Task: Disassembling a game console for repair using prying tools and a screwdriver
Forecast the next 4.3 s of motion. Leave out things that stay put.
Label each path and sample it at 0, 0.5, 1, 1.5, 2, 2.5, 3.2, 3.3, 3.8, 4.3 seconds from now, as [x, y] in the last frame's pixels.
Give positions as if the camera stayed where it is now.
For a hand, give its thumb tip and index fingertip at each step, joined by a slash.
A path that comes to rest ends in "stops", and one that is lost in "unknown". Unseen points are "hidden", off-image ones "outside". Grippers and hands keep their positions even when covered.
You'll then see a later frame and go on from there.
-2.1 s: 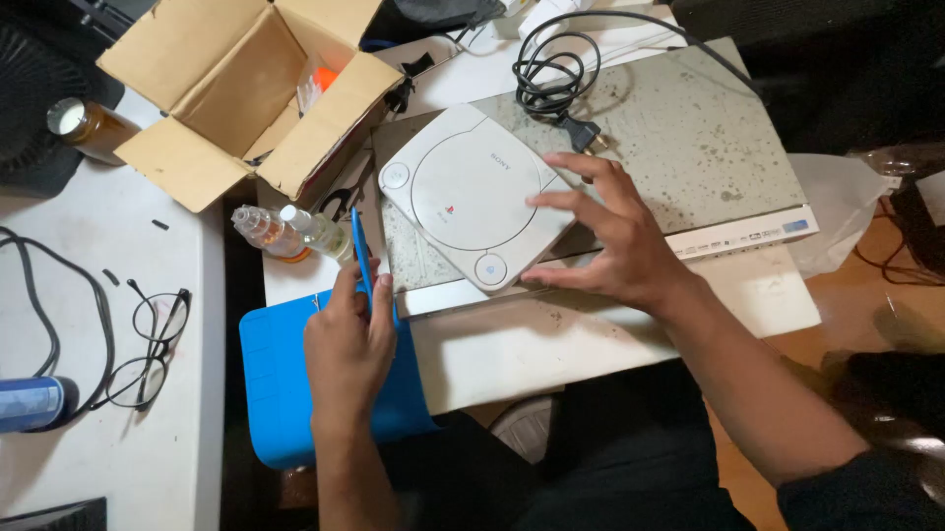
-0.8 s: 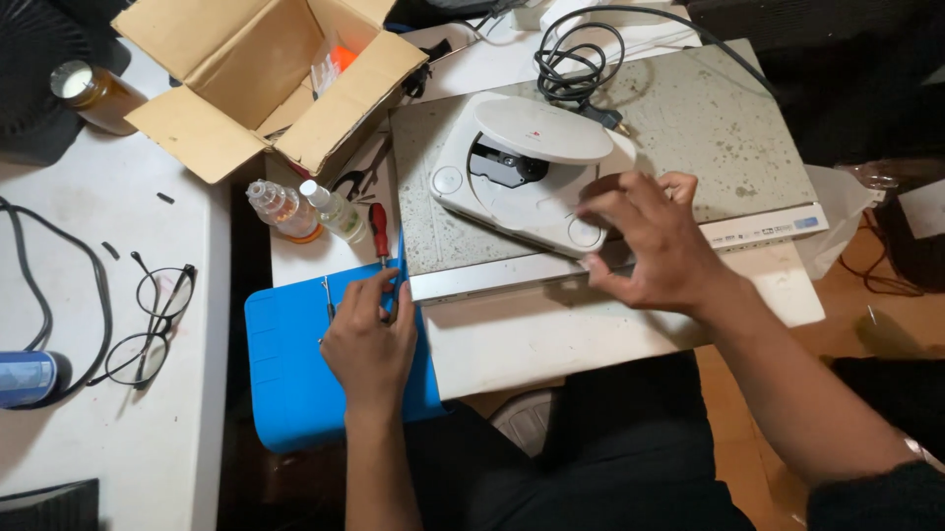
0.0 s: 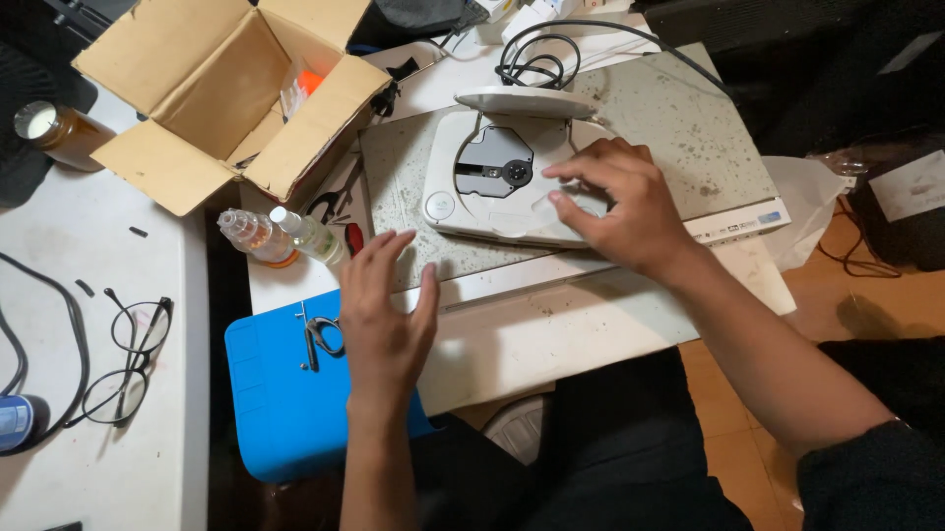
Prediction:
left hand: [425, 267]/[408, 231] [459, 260]/[423, 225] [470, 264]/[427, 219] [481, 266]/[452, 203] [482, 266]/[452, 202] [478, 264]/[433, 238] [483, 262]/[428, 227] [482, 262]/[425, 224] [482, 260]/[436, 230] [482, 263]/[435, 228]
right hand: [557, 196]/[548, 171] [526, 211]/[526, 170] [520, 219]/[520, 183] [518, 222]/[509, 182] [529, 207]/[536, 189] [586, 175]/[579, 133] [588, 149]/[556, 151] [577, 147]/[554, 169] [538, 192]/[539, 143] [594, 150]/[571, 120]

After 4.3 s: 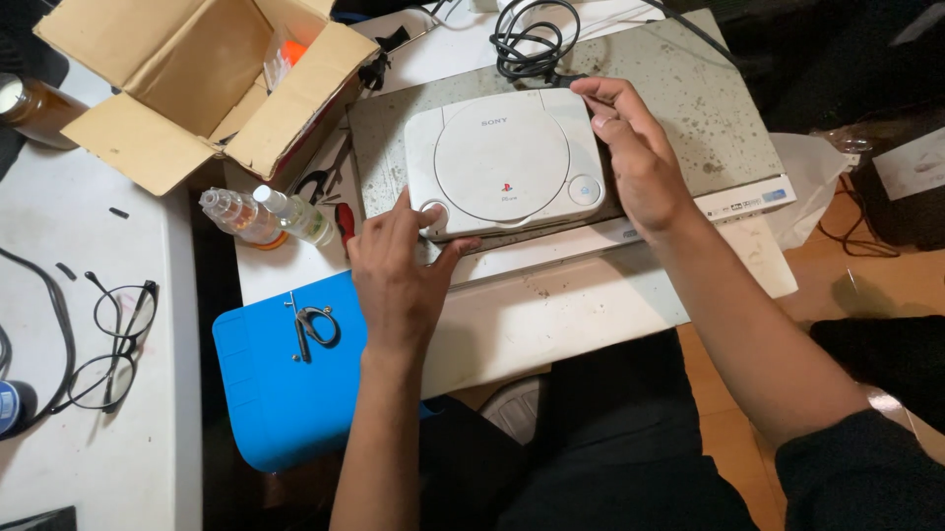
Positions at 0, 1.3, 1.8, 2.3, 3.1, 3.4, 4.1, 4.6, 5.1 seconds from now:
white PS one game console: [503, 164] [503, 162] [502, 164] [500, 163] [502, 161] [493, 173] stops
blue-handled paintbrush: hidden hidden hidden hidden [370, 291] [370, 278] [340, 274] [418, 278] [522, 292]
left hand: [479, 242]/[430, 206] [478, 244]/[420, 196] [477, 242]/[424, 192] [467, 239]/[472, 191] [272, 286]/[278, 265] [383, 312]/[370, 289] [349, 326]/[342, 299] [470, 266]/[464, 257] [547, 266]/[555, 271]
right hand: [597, 122]/[573, 90] [578, 153]/[554, 106] [554, 161]/[560, 175] [553, 244]/[526, 184] [540, 240]/[518, 142] [551, 240]/[548, 121] [550, 268]/[537, 120] stops

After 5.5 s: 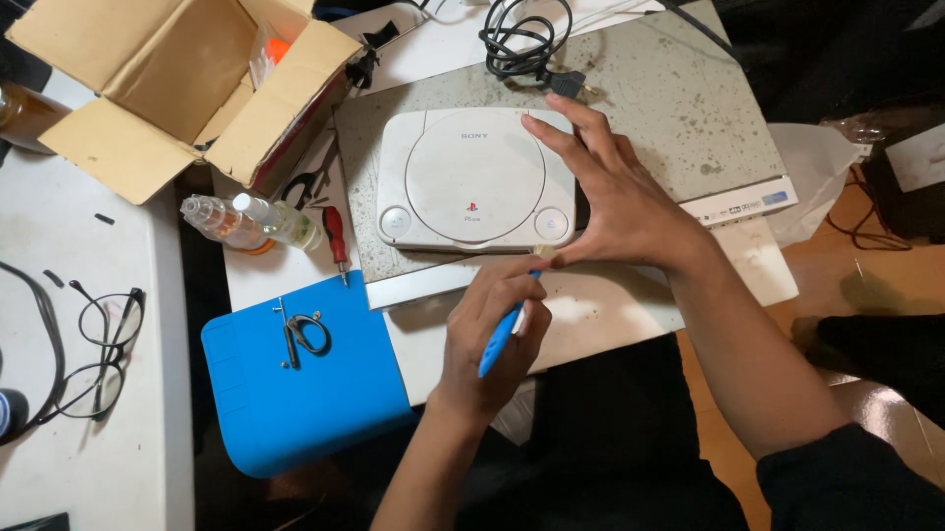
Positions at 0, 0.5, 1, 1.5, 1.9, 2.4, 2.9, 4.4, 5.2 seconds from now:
blue-handled paintbrush: [511, 314] [494, 295] [386, 267] [336, 261] [367, 271] stops
open cardboard box: [187, 84] [187, 84] [187, 84] [187, 84] [187, 84] [185, 65] [192, 41] [203, 37] [206, 40]
second blue-handled brush: hidden hidden hidden hidden hidden hidden [267, 91] [221, 58] [260, 14]
left hand: [531, 290]/[539, 299] [534, 285]/[533, 280] [426, 284]/[435, 275] [340, 285]/[312, 255] [274, 268]/[277, 264] [175, 157]/[151, 137] [188, 165]/[153, 118] [202, 176]/[188, 134] [214, 183]/[203, 151]
right hand: [540, 270]/[526, 122] [538, 268]/[526, 125] [543, 266]/[525, 132] [546, 252]/[526, 138] [540, 178]/[533, 136] [296, 118]/[250, 84] [297, 112]/[303, 100] [199, 63]/[197, 51] outside

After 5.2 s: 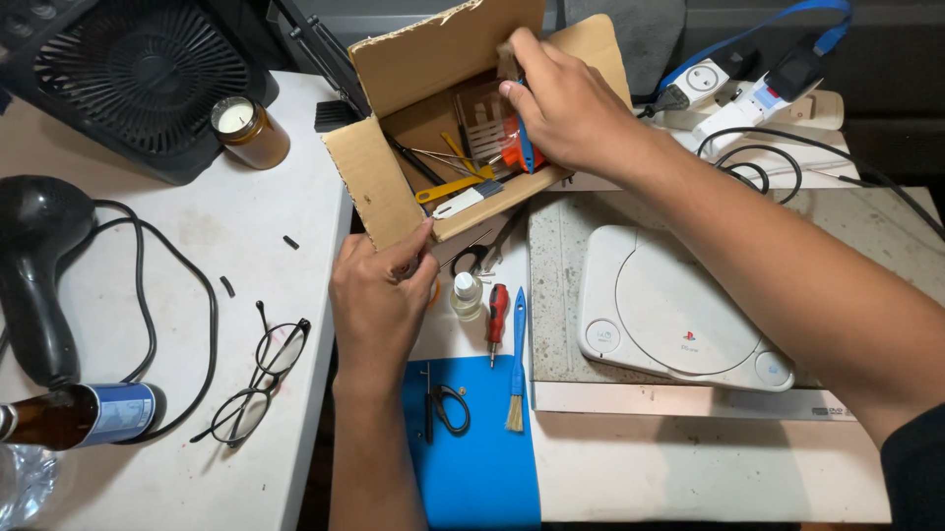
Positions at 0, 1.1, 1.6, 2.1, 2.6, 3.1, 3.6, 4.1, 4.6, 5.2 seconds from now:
white PS one game console: [685, 307] [685, 307] [685, 307] [685, 307] [685, 307] [685, 307] [715, 318] [702, 312] [694, 310] [704, 312]
open cardboard box: [465, 125] [467, 128] [465, 124] [452, 143] stops
small yellow brush: [455, 184] [435, 198] [441, 182] [674, 191] [932, 389] outside outside outside outside outside
second blue-handled brush: [520, 115] hidden hidden [462, 187] stops
left hand: [425, 251]/[426, 220] [429, 252]/[438, 224] [435, 242]/[424, 205] [414, 226]/[385, 188] [690, 325]/[684, 322] [769, 337]/[793, 327] [805, 304]/[832, 297] [852, 312]/[844, 322] [826, 413]/[851, 391] [789, 326]/[831, 326]
right hand: [506, 85]/[526, 74] [451, 196]/[452, 176] [451, 181]/[455, 171] [543, 125]/[540, 126] [724, 302]/[703, 271] [810, 257]/[764, 242] [809, 428]/[886, 238] [786, 433]/[859, 242] [773, 412]/[866, 244] [780, 420]/[878, 247]

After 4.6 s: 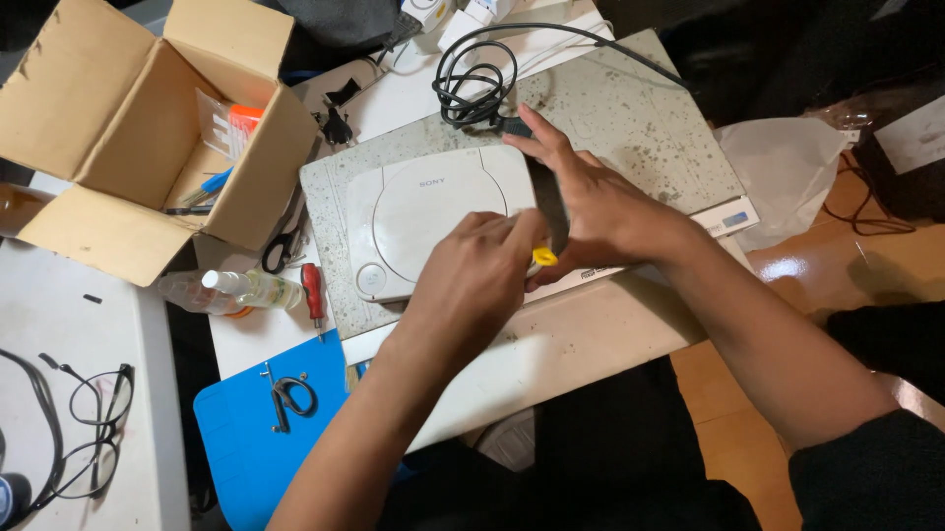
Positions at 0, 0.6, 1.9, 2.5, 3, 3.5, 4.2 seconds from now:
small yellow brush: [539, 254] [519, 199] [458, 218] [445, 349] [481, 359] [492, 366] [474, 359]
left hand: [550, 272]/[541, 247] [494, 207]/[514, 194] [490, 221]/[497, 210] [471, 326]/[474, 325] [492, 318]/[499, 316] [500, 326]/[501, 310] [496, 323]/[492, 320]
right hand: [530, 286]/[524, 107] [524, 293]/[521, 107] [536, 293]/[487, 200] [529, 297]/[486, 166] [533, 293]/[487, 167] [534, 293]/[486, 169] [538, 299]/[484, 179]

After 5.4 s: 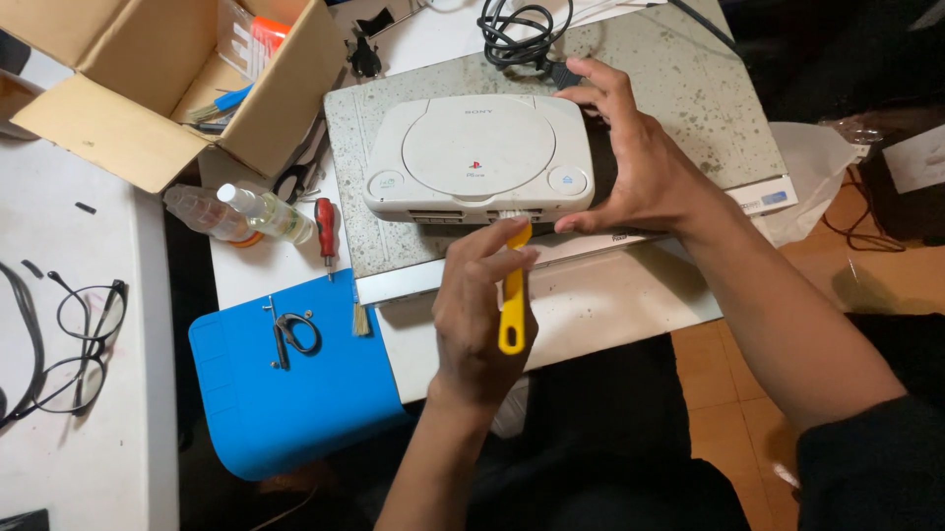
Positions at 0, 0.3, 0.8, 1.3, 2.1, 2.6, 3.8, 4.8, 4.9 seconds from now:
white PS one game console: [480, 156] [481, 155] [489, 147] [497, 135] [499, 136] [492, 137] stops
small yellow brush: [514, 283] [496, 282] [503, 271] [493, 252] [540, 254] [497, 254] [443, 253] [416, 242] [416, 237]
left hand: [519, 257]/[527, 255] [505, 255]/[511, 254] [518, 244]/[522, 246] [507, 227]/[504, 212] [560, 226]/[562, 216] [514, 225]/[509, 215] [461, 225]/[450, 221] [430, 219]/[422, 217] [432, 209]/[422, 212]
right hand: [557, 234]/[576, 65] [556, 233]/[577, 71] [568, 216]/[586, 70] [575, 196]/[597, 54] [571, 204]/[598, 56] [571, 208]/[590, 61] [570, 204]/[583, 63] [571, 211]/[586, 68] [572, 201]/[585, 64]

